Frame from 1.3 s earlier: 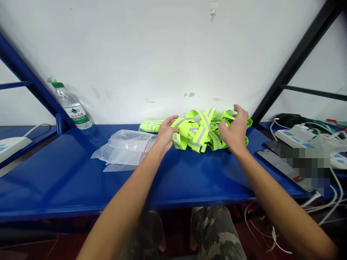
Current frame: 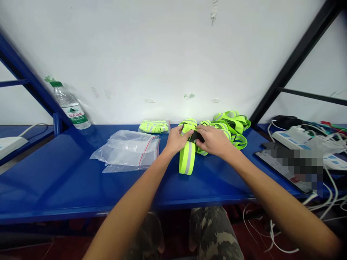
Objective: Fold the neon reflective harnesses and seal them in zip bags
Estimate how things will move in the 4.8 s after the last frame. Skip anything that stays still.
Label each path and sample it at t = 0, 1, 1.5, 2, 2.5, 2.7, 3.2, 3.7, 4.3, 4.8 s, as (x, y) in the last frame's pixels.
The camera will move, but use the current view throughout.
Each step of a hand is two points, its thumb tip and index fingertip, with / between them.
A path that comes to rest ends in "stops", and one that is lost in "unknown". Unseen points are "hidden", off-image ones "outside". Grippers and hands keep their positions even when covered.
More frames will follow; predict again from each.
neon reflective harness: (194, 141) (202, 139) (202, 127) (211, 128) stops
neon reflective harness: (154, 127) (154, 127) (154, 127) (154, 127) (173, 129) (171, 131) (176, 131) (174, 130) (182, 132) (184, 139)
clear zip bag: (156, 127) (156, 127) (156, 127) (156, 127) (176, 127) (175, 132) (178, 133) (176, 132) (183, 131) (181, 138)
left hand: (195, 130)/(193, 128) (185, 124)/(181, 121) (186, 127)/(183, 117) (148, 150)/(142, 142) (180, 121)/(177, 128) (186, 129)/(184, 136) (185, 131)/(181, 136) (185, 130)/(183, 137) (169, 122)/(165, 122) (173, 121)/(171, 121)
right hand: (199, 139)/(197, 135) (213, 128)/(213, 129) (193, 139)/(194, 125) (164, 119)/(167, 119) (177, 125)/(179, 123) (182, 134)/(188, 133) (183, 136)/(189, 138) (186, 133)/(191, 136) (198, 121)/(202, 125) (188, 148)/(187, 142)

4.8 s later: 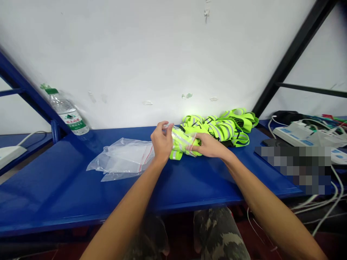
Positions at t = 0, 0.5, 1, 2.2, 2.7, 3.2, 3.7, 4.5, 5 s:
neon reflective harness: (183, 141) (198, 132) (190, 142) (187, 143) (183, 141) (184, 141) (185, 141) (181, 140) (185, 141)
clear zip bag: (180, 140) (125, 151) (137, 143) stops
left hand: (171, 124)/(169, 124) (116, 133)/(113, 134) (186, 151)/(185, 134) (176, 138)/(177, 126) (184, 147)/(183, 125) (183, 134)/(178, 124) (184, 130)/(183, 126) (175, 129)/(173, 129) (179, 129)/(177, 127)
right hand: (188, 150)/(186, 144) (205, 131)/(216, 130) (195, 149)/(195, 149) (188, 152)/(187, 142) (191, 147)/(187, 141) (191, 144)/(190, 135) (192, 142)/(188, 135) (188, 145)/(186, 141) (186, 150)/(188, 139)

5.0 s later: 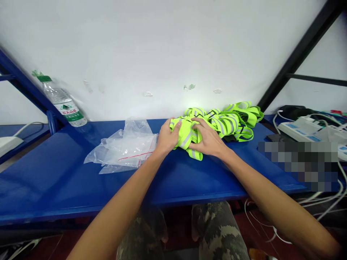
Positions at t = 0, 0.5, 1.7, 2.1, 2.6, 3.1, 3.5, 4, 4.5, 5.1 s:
neon reflective harness: (187, 135) (186, 135) (188, 133) (183, 132) (182, 133) (183, 135) (187, 128) (193, 130) (194, 132) (195, 120)
clear zip bag: (137, 136) (137, 136) (137, 136) (136, 140) (131, 149) (130, 149) (127, 148) (113, 154) stops
stack of clear zip bags: (118, 154) (118, 154) (118, 154) (118, 154) (118, 154) (122, 154) (119, 154) (102, 162) stops
left hand: (180, 122)/(179, 120) (181, 122)/(179, 120) (186, 134)/(178, 121) (160, 141)/(157, 120) (140, 130)/(137, 110) (157, 155)/(152, 136) (153, 139)/(135, 132) (189, 138)/(182, 118) (180, 129)/(181, 117) (164, 92)/(167, 94)
right hand: (187, 144)/(190, 132) (188, 142)/(191, 135) (186, 150)/(187, 127) (191, 140)/(190, 132) (186, 144)/(189, 133) (175, 151)/(174, 133) (185, 138)/(184, 128) (197, 132)/(197, 130) (203, 131)/(200, 125) (228, 93)/(230, 90)

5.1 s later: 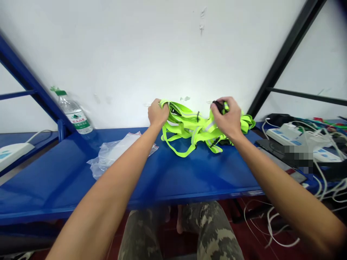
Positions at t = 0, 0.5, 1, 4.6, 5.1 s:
neon reflective harness: (190, 127) (188, 127) (194, 130) (171, 129) (190, 94)
left hand: (163, 104)/(166, 105) (177, 99)/(178, 97) (183, 128)/(182, 111) (169, 23)/(163, 41) (140, 76)/(137, 80)
right hand: (215, 106)/(216, 103) (196, 123)/(196, 120) (210, 103)/(207, 93) (194, 82)/(191, 77) unknown

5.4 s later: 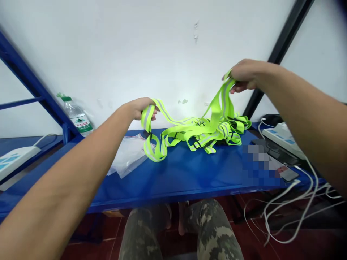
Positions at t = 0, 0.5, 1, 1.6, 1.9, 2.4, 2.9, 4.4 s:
neon reflective harness: (184, 129) (180, 137) (175, 144) (175, 136) (181, 124) (181, 137) (182, 147) (182, 145)
left hand: (158, 106)/(157, 105) (177, 128)/(172, 127) (161, 144)/(164, 135) (152, 115)/(156, 104) (155, 92)/(151, 96) (169, 109)/(164, 110) (169, 126)/(169, 127) (177, 130)/(174, 129)
right hand: (228, 80)/(226, 85) (184, 115)/(184, 112) (196, 157)/(186, 157) (191, 136)/(189, 137) (202, 74)/(204, 74) (186, 108)/(188, 110) (184, 131)/(187, 122) (187, 123)/(186, 129)

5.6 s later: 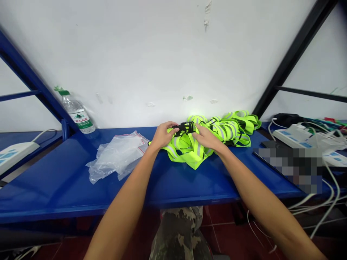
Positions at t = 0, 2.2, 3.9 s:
neon reflective harness: (185, 145) (188, 128) (196, 125)
left hand: (178, 129)/(179, 126) (164, 87)/(163, 84) unknown
right hand: (193, 133)/(188, 128) (226, 100)/(226, 100) (240, 82)/(242, 84)

